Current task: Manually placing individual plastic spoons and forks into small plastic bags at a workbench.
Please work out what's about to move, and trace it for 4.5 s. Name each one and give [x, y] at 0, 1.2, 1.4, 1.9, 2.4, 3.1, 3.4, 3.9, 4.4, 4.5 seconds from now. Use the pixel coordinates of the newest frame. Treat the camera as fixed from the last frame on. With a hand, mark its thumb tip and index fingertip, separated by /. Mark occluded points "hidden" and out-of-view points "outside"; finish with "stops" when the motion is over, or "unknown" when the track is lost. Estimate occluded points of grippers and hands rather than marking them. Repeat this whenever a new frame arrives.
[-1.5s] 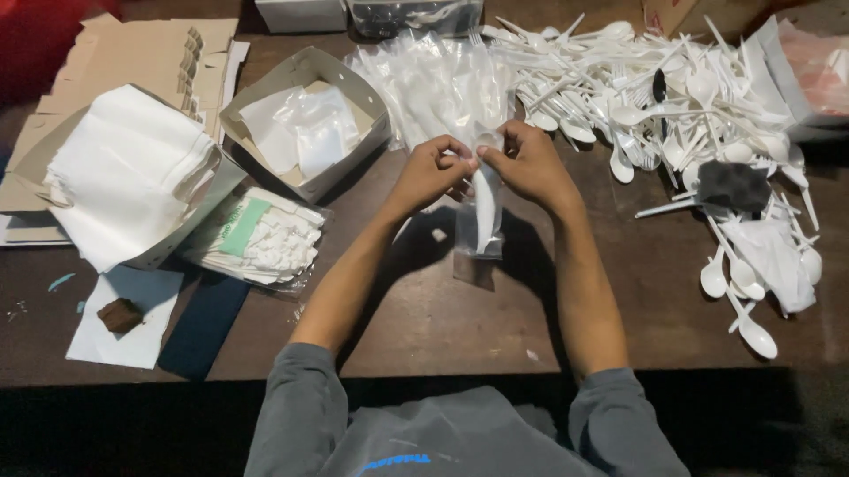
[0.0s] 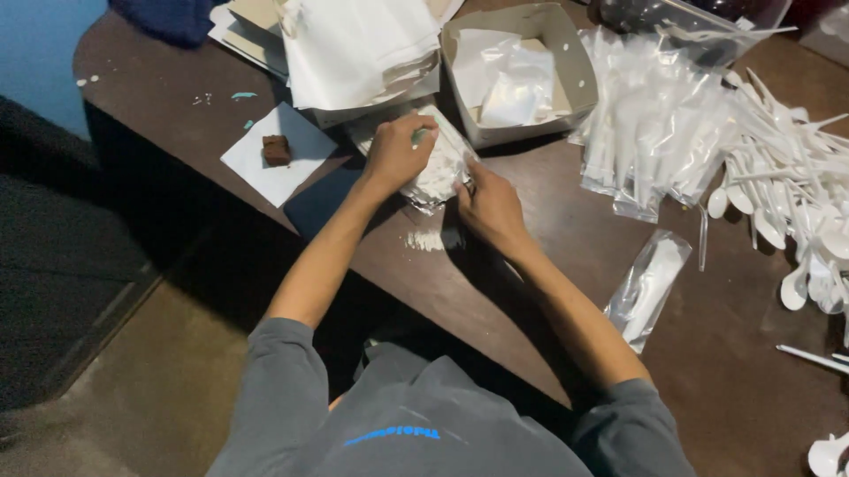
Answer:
clear bag with napkin-wrapped cutlery: [647, 291] [647, 291] [647, 291] [647, 291] [647, 291] [663, 290] [678, 281] [688, 283] stops
paper-wrapped toothpick: hidden hidden [485, 173] [646, 202] [716, 224] [722, 192] [763, 180] [766, 197] [756, 212] [754, 212]
left hand: [434, 135]/[439, 128] [438, 151]/[445, 146] [440, 152]/[445, 146] [637, 195]/[651, 171] [714, 233]/[722, 212] [726, 201]/[720, 182] [764, 185]/[774, 152] [764, 205]/[787, 174] [771, 206]/[783, 192] [769, 203]/[782, 188]
right hand: [458, 182]/[467, 158] [467, 182]/[459, 170] [490, 176]/[487, 168] [677, 197]/[670, 201] [742, 258]/[729, 273] [686, 258]/[694, 267] [698, 253]/[706, 246] [708, 259]/[718, 259] stops

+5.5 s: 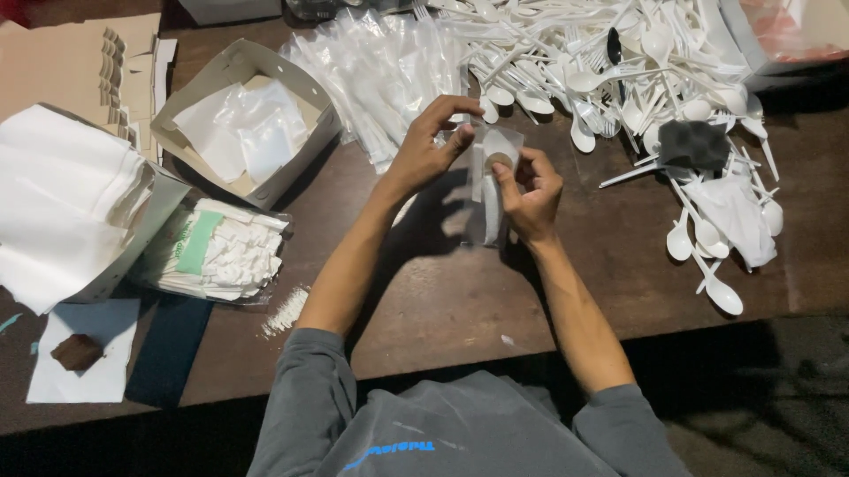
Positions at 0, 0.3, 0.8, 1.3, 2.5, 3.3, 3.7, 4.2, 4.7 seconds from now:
clear bag with napkin-wrapped cutlery: [492, 187] [491, 183] [491, 158] [488, 142] [501, 139] [515, 135] [522, 126] [487, 103] [466, 115]
left hand: [478, 127]/[485, 111] [482, 134]/[475, 95] [480, 112]/[465, 69] [473, 102]/[468, 60] [498, 117]/[494, 78] [507, 147]/[513, 107] [499, 177]/[504, 146] [486, 91]/[473, 100] [463, 78]/[452, 83]
right hand: [496, 162]/[507, 152] [496, 151]/[507, 142] [503, 114]/[508, 123] [506, 90]/[508, 104] [516, 67]/[519, 62] [533, 60]/[538, 73] [555, 48]/[556, 65] [508, 74]/[506, 69] [470, 98]/[479, 111]

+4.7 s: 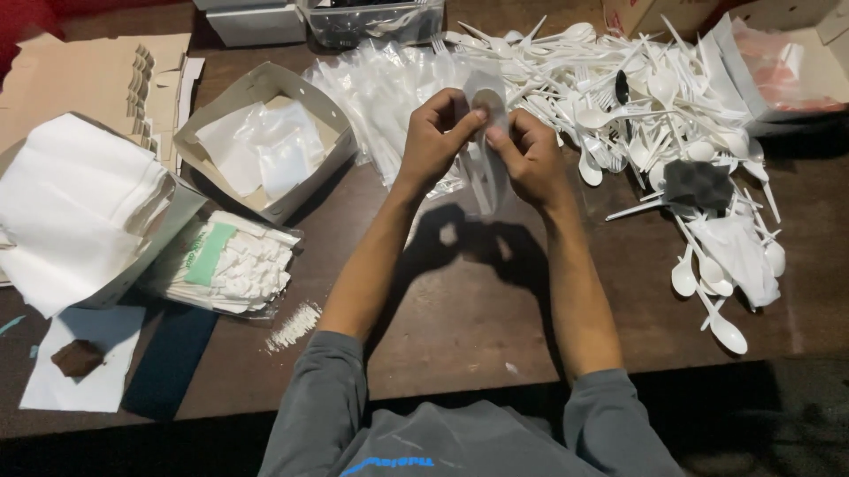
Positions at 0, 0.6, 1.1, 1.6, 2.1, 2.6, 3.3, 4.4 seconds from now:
clear bag with napkin-wrapped cutlery: [483, 146] [463, 138] [433, 145] [395, 118] [371, 112] [371, 112] hidden hidden
white plastic spoon: [687, 260] [687, 260] [687, 260] [687, 260] [687, 260] [687, 260] [687, 260] [664, 241]
left hand: [482, 112]/[472, 115] [452, 92]/[444, 90] [410, 85]/[400, 89] [345, 153]/[341, 134] [309, 163]/[319, 151] [311, 162]/[313, 144] [494, 162]/[501, 156] [674, 255]/[677, 225]
right hand: [488, 130]/[495, 143] [474, 157]/[478, 170] [457, 171]/[459, 189] [410, 136]/[413, 155] [352, 129]/[366, 144] [350, 126]/[371, 135] [531, 148]/[535, 151] [730, 264]/[743, 268]

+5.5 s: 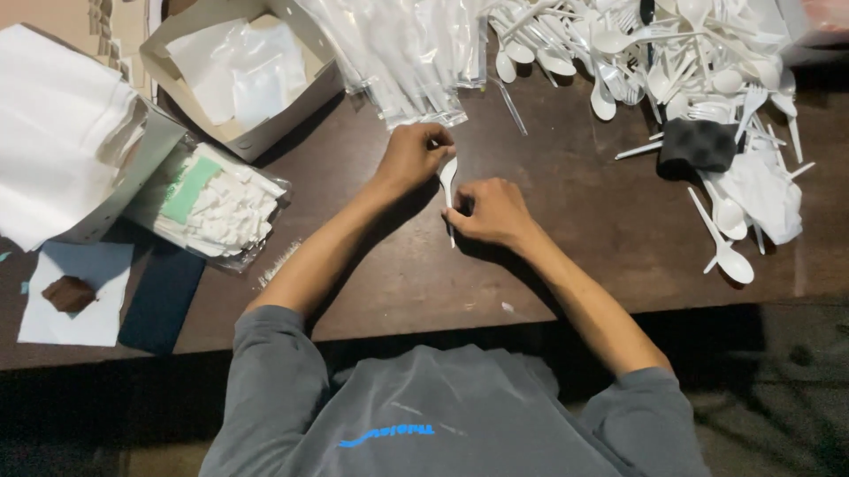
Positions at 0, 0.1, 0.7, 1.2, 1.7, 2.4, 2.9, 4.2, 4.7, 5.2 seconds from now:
white plastic spoon: [448, 196] [450, 199] [452, 202] [452, 202] [452, 202] [452, 202] [452, 191] [455, 192] [432, 182] [415, 190]
white plastic fork: hidden hidden hidden [623, 45] [655, 42] [467, 163] [451, 189] [455, 192] [432, 181] [415, 190]
left hand: [454, 151]/[453, 144] [458, 154]/[459, 148] [558, 114]/[555, 110] [601, 91]/[628, 67] [674, 53]/[683, 33] [474, 132]/[469, 125] [454, 165]/[453, 138] [455, 162]/[460, 142] [420, 151]/[425, 131] [397, 150]/[394, 130]
right hand: [445, 211]/[459, 209] [447, 210]/[461, 210] [576, 149]/[582, 155] [638, 131]/[654, 119] [641, 124]/[666, 100] [464, 187]/[470, 165] [452, 204]/[452, 187] [452, 207]/[453, 189] [425, 194]/[432, 179] [384, 188]/[418, 190]

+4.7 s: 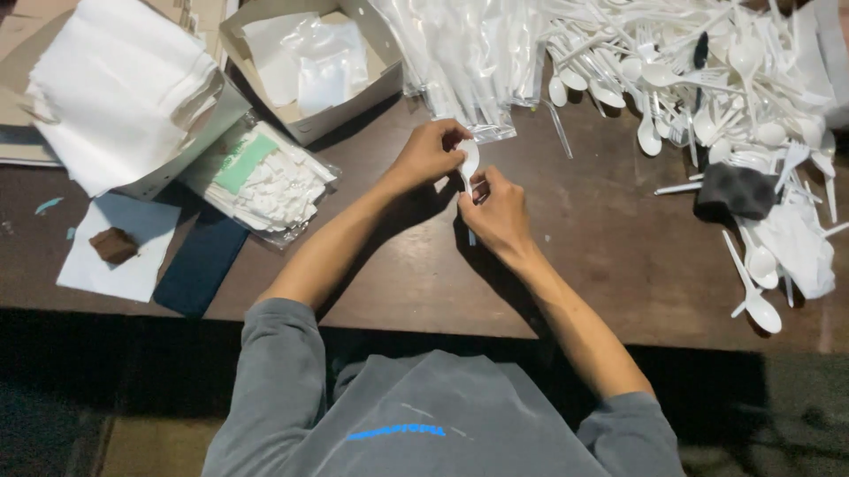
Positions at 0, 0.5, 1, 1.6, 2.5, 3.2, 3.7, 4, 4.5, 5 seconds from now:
white plastic spoon: [468, 187] [449, 193] stops
white plastic fork: [468, 187] [451, 193] stops
empty clear plastic bag: hidden [322, 60] [322, 60] [303, 39] [427, 74] [557, 175] [545, 158] [537, 152] [529, 144] [488, 127]
left hand: [463, 155]/[470, 137] [441, 151]/[441, 133] [287, 89]/[288, 75] [283, 99]/[297, 90] [399, 92]/[383, 29] [554, 160]/[569, 91] [539, 136]/[539, 95] [544, 130]/[545, 99] [523, 108]/[520, 83] [471, 96]/[455, 68]
right hand: [465, 196]/[473, 182] [428, 184]/[458, 191] [339, 76]/[352, 78] [296, 54]/[305, 51] [462, 45]/[458, 55] [607, 152]/[611, 152] [599, 159]/[601, 158] [544, 173]/[576, 131] [549, 177]/[573, 148] [516, 149]/[551, 99]

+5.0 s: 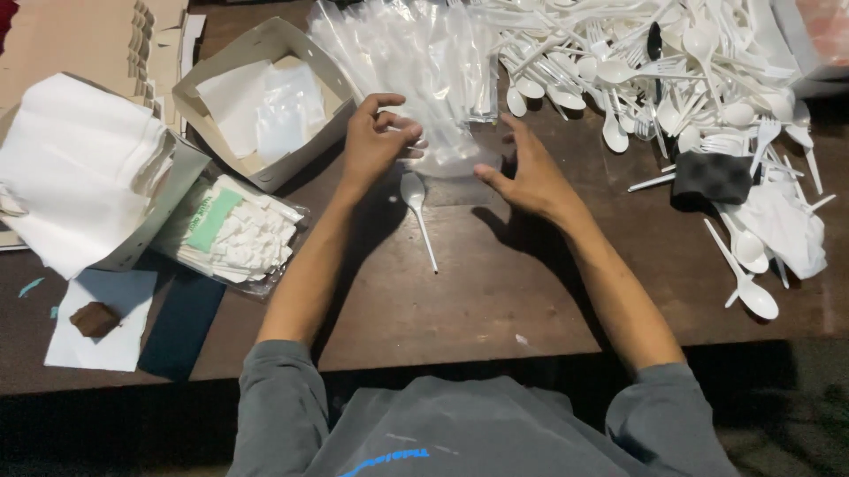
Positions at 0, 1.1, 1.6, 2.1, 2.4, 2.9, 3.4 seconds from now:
white paper napkin: [82, 170] [82, 170] [94, 164] [104, 163] [101, 163] [105, 132] [471, 82]
left hand: [420, 127]/[403, 101] [326, 110]/[326, 110] outside [21, 250]/[21, 265] [4, 241]/[5, 258] outside [417, 101]/[382, 61]
right hand: [473, 174]/[502, 119] [431, 109]/[440, 88] [127, 189]/[148, 180] [97, 210]/[95, 181] [89, 199]/[111, 190] [102, 120]/[116, 125] [535, 113]/[539, 112]

